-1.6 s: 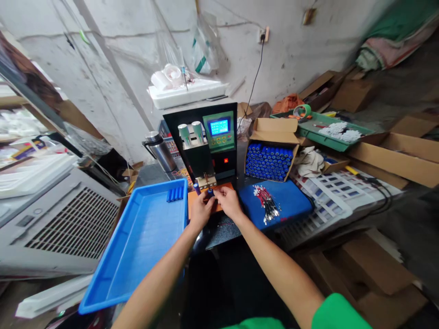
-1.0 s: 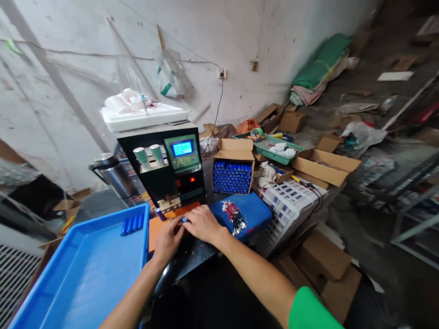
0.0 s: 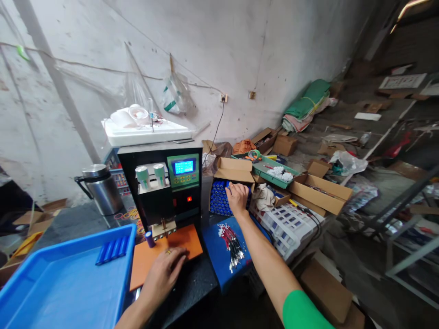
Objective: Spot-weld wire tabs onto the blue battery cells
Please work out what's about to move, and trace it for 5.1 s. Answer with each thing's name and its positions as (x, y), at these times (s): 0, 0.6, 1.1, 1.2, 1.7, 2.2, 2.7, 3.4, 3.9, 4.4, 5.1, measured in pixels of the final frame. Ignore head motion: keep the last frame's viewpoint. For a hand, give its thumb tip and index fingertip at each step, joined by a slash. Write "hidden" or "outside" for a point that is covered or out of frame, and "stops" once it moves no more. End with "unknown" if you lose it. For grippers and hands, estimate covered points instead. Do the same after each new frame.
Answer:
blue battery cell: (150, 239) (150, 239) (150, 239) (150, 239) (150, 239) (150, 239) (150, 239) (150, 239) (150, 239) (175, 246) (172, 247)
wire lead with metal tab: hidden hidden (223, 229) (225, 231) (218, 239) (209, 249) (197, 261) (184, 255) (183, 249) (185, 246) (176, 240)
left hand: (186, 257)/(189, 252) (188, 259)/(192, 258) (184, 254)/(181, 263) (175, 249)/(167, 267) (160, 245)/(154, 261) (162, 248)/(154, 264) (200, 276)/(193, 269) (184, 251)/(182, 257) (159, 246)/(148, 244) (180, 248)/(180, 246) (180, 248)/(180, 241)
right hand: (227, 187)/(228, 183) (219, 212)/(216, 205) (224, 224)/(221, 223) (226, 227)/(223, 229) (190, 291)/(188, 288) (184, 286)/(183, 290) (200, 237)/(202, 241) (187, 249)/(188, 251) (189, 241)/(190, 245) (189, 240)/(189, 243) (177, 238)/(175, 241)

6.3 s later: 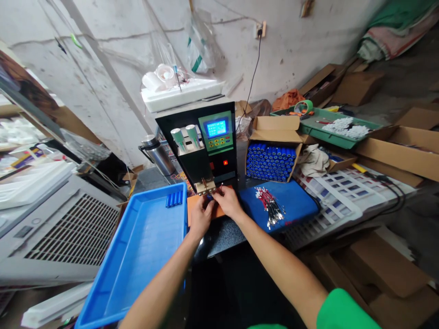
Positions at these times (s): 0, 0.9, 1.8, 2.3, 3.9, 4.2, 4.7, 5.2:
blue battery cell: (209, 196) (212, 199) (212, 198) (216, 205) (210, 198) stops
wire lead with metal tab: (211, 192) (216, 197) (213, 205) (220, 200) (213, 194) stops
left hand: (215, 200)/(215, 195) (207, 202)/(209, 197) (215, 208)/(214, 213) (219, 212)/(219, 199) (213, 201)/(214, 197) (214, 201)/(215, 195) (214, 201)/(215, 196) (214, 201)/(215, 199)
right hand: (212, 192)/(212, 194) (217, 195)/(222, 200) (215, 204)/(216, 205) (222, 193)/(223, 196) (211, 192)/(214, 196) (211, 192)/(215, 196) (212, 191)/(215, 196) (216, 192)/(216, 196)

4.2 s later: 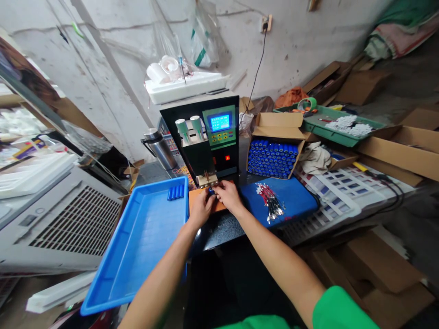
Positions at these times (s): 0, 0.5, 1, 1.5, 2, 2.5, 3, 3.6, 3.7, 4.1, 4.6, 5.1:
blue battery cell: (211, 192) (211, 192) (211, 192) (215, 194) (262, 156) (268, 139) hidden hidden hidden hidden hidden hidden
wire lead with metal tab: hidden hidden hidden hidden hidden hidden hidden (252, 174) (256, 169) (258, 167) (256, 163) (264, 164)
left hand: (215, 194)/(216, 189) (215, 195)/(216, 189) (215, 195)/(216, 193) (214, 198)/(217, 195) (217, 195)/(217, 189) (217, 196)/(218, 194) stops
right hand: (212, 185)/(216, 190) (213, 185)/(216, 190) (217, 186)/(216, 190) (213, 197)/(212, 192) (261, 159)/(262, 152) (264, 140)/(264, 137) (264, 165)/(261, 165) (252, 170)/(251, 172) (254, 164)/(254, 166) (254, 162)/(255, 165) (256, 155)/(255, 157) (262, 157)/(264, 161)

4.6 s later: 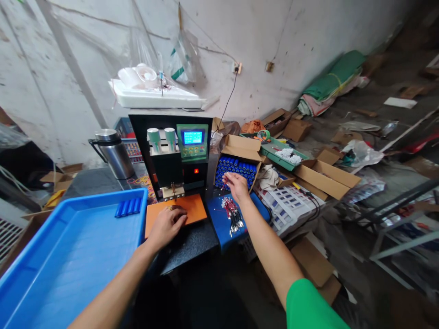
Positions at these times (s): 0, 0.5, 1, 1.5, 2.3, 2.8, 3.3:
wire lead with metal tab: (225, 181) (232, 183) (208, 196) (182, 221) (179, 224) (178, 239) (181, 238)
left hand: (186, 215)/(188, 214) (186, 215)/(187, 214) (201, 214)/(200, 209) (188, 223)/(188, 227) (132, 216)/(118, 216) (137, 228)/(131, 222) (121, 234)/(118, 226)
right hand: (225, 174)/(224, 176) (231, 176)/(232, 180) (210, 186)/(210, 189) (183, 218)/(184, 220) (180, 221)/(182, 223) (187, 231)/(193, 232) (188, 229)/(197, 232)

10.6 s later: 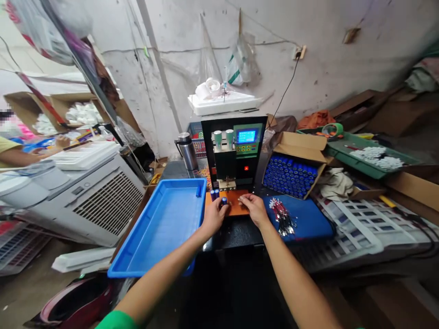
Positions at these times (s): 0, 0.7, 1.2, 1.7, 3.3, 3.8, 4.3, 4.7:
blue battery cell: (224, 202) (228, 196) (228, 195) (227, 195) (228, 197) (233, 211) (229, 211) (229, 199)
wire lead with metal tab: (239, 200) (233, 191) (231, 191) (232, 191) (232, 197) (240, 212) (236, 218) (231, 206)
left hand: (229, 206)/(230, 205) (231, 199)/(232, 194) (231, 197)/(231, 195) (231, 198)/(231, 193) (231, 201)/(231, 197) (228, 216)/(232, 215) (235, 220)/(238, 217) (233, 207)/(234, 212)
right hand: (241, 197)/(242, 199) (234, 190)/(233, 193) (231, 189)/(230, 192) (231, 189)/(230, 191) (232, 197)/(234, 202) (234, 208)/(240, 212) (235, 216)/(236, 213) (231, 204)/(233, 207)

